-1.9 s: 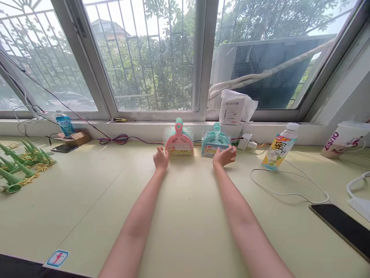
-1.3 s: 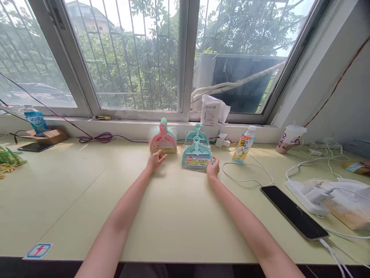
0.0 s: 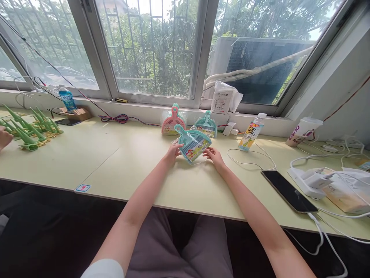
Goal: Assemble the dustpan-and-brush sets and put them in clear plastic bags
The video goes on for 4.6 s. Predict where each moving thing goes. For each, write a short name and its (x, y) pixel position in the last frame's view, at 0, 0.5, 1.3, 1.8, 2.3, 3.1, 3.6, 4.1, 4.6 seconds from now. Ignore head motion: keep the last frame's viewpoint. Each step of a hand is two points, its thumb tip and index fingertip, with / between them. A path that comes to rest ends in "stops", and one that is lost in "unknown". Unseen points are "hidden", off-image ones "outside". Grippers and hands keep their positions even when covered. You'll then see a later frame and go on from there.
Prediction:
teal dustpan: (194, 144) (199, 146) (204, 146) (192, 147) (193, 152) (203, 162) (202, 160) (194, 152) (188, 155)
teal hand brush: (191, 142) (196, 144) (202, 144) (190, 146) (191, 149) (202, 156) (202, 154) (221, 149) (221, 164)
colorful label card: (197, 149) (203, 152) (210, 149) (204, 154) (246, 157) stops
clear plastic bag: (194, 145) (196, 146) (158, 142) (155, 144) stops
left hand: (185, 145)/(186, 141) (185, 143)/(187, 146) (145, 143)/(140, 137) (184, 142)/(185, 142) (184, 142)/(186, 145) (198, 146)/(198, 153) (196, 148)/(200, 148) (184, 147)/(188, 146) (176, 145)/(176, 147)
right hand: (205, 148)/(206, 149) (208, 148)/(211, 145) (214, 147)/(217, 146) (207, 150)/(207, 153) (228, 146)/(219, 149) (210, 147)/(208, 155) (203, 150)/(205, 153) (217, 141)/(212, 147) (215, 155)/(219, 155)

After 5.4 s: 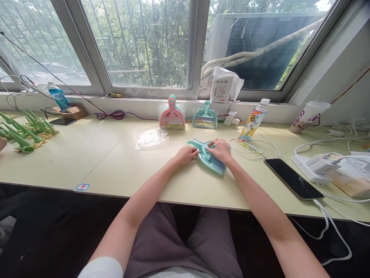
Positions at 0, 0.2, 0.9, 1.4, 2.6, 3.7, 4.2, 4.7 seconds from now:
teal dustpan: (207, 158) (212, 160) (211, 160) (212, 159) (191, 141) (194, 139) (193, 138) (196, 135)
teal hand brush: (214, 158) (216, 158) (215, 158) (215, 158) (190, 140) (193, 137) (191, 136) (194, 133)
colorful label card: (249, 147) (249, 147) (249, 147) (249, 147) hidden (198, 143) (197, 144) (199, 140)
left hand: (199, 151)/(195, 157) (199, 153)/(198, 154) (192, 151)/(198, 152) (192, 153)/(196, 154) (189, 143)/(186, 138) (191, 145)/(192, 139) (190, 144)/(190, 135) (192, 143)/(190, 133)

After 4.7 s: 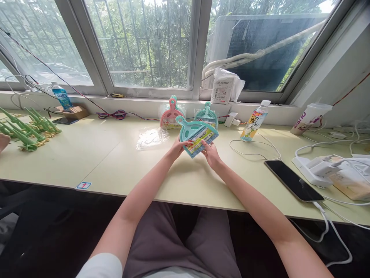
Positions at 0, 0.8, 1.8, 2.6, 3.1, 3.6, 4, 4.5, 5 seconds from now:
teal dustpan: (197, 136) (199, 140) (200, 142) (204, 132) (204, 132) (206, 131) (205, 131) (206, 131) (205, 134)
teal hand brush: (195, 134) (197, 138) (197, 140) (203, 129) (202, 130) (204, 128) (203, 128) (205, 129) (203, 131)
colorful label card: (199, 141) (203, 143) (203, 144) (207, 139) (206, 139) (209, 138) (208, 138) (209, 137) (207, 141)
clear plastic bag: (152, 139) (153, 140) (173, 129) (181, 120) (187, 123) (194, 124) (193, 125) (197, 125) (196, 128)
left hand: (193, 143)/(191, 133) (162, 146)/(164, 143) (175, 144)/(182, 129) (175, 128)/(166, 124) (192, 134)/(195, 134) (196, 136)/(202, 135) (197, 138)/(205, 136) (202, 142)/(203, 138) (200, 142)/(199, 138)

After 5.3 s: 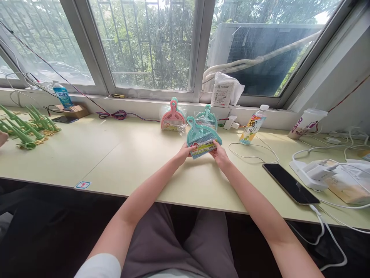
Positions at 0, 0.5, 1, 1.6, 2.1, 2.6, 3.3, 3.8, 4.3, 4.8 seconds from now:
teal dustpan: (202, 139) (203, 138) (201, 136) (202, 135) (191, 139) (195, 135) (201, 134) (186, 132) (194, 139) (198, 141)
teal hand brush: (201, 137) (202, 136) (200, 134) (200, 133) (189, 136) (194, 133) (200, 132) (185, 129) (193, 137) (197, 139)
colorful label card: (203, 148) (204, 146) (203, 143) (203, 139) (194, 146) (198, 142) (203, 141) (189, 137) (196, 145) (198, 148)
clear plastic bag: (198, 133) (197, 133) (196, 131) (197, 132) (189, 139) (195, 138) (201, 137) (187, 134) (194, 140) (198, 142)
left hand: (199, 147)/(197, 142) (199, 146)/(198, 140) (198, 144)/(198, 142) (186, 132)/(197, 132) (170, 125)/(189, 127) (180, 128)/(194, 131) (195, 144)/(194, 138) (179, 138)/(182, 134) (188, 146)/(192, 144) (194, 144)/(194, 141)
right hand: (213, 141)/(212, 142) (215, 138)/(212, 141) (206, 143)/(208, 140) (208, 141)/(210, 139) (201, 145)/(199, 142) (204, 143)/(204, 140) (208, 142)/(208, 139) (210, 146)/(207, 137) (211, 140)/(209, 142) unknown

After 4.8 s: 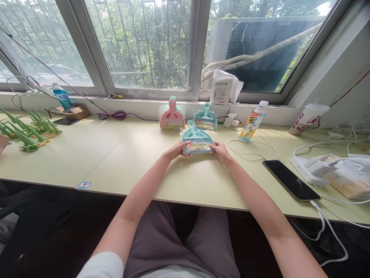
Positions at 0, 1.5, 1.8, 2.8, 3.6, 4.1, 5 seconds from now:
teal dustpan: (197, 140) (172, 122) (169, 119) stops
teal hand brush: (196, 137) (172, 120) (169, 117) stops
colorful label card: (197, 147) (171, 129) (168, 124) (169, 122) (168, 126) stops
clear plastic bag: (197, 141) (171, 122) (169, 119) stops
teal dustpan: (205, 119) (205, 119) (205, 119) (205, 119) (201, 122) (196, 129) (186, 135)
teal hand brush: (205, 117) (205, 117) (205, 117) (205, 117) (202, 120) (197, 127) (184, 133)
colorful label card: (205, 125) (205, 125) (205, 125) (205, 125) (200, 128) (197, 137) (189, 142)
clear plastic bag: (205, 120) (205, 120) (205, 120) (205, 120) (201, 122) (196, 130) (186, 136)
left hand: (193, 142)/(192, 140) (163, 132)/(163, 133) (160, 127)/(158, 124) (159, 125)/(158, 125) (158, 124)/(157, 121) (167, 128)/(165, 124) (179, 134)/(179, 135)

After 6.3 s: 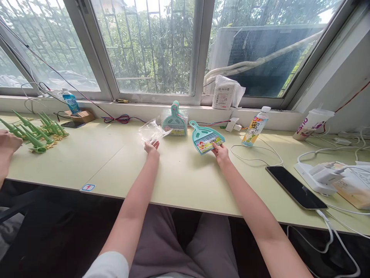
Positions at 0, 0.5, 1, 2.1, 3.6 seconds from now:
teal dustpan: (206, 139) (198, 142) (187, 145) (184, 149) (197, 157)
teal hand brush: (205, 137) (197, 140) (185, 143) hidden (211, 158)
colorful label card: (209, 144) (203, 147) hidden (238, 154) (238, 154)
clear plastic bag: (152, 132) (141, 143) stops
left hand: (146, 143)/(151, 138) (184, 140)/(187, 142) (177, 139)/(179, 143) (175, 143)/(177, 144) (189, 151)/(186, 154)
right hand: (212, 143)/(215, 141) (206, 144)/(208, 142) (237, 143)/(224, 143) unknown

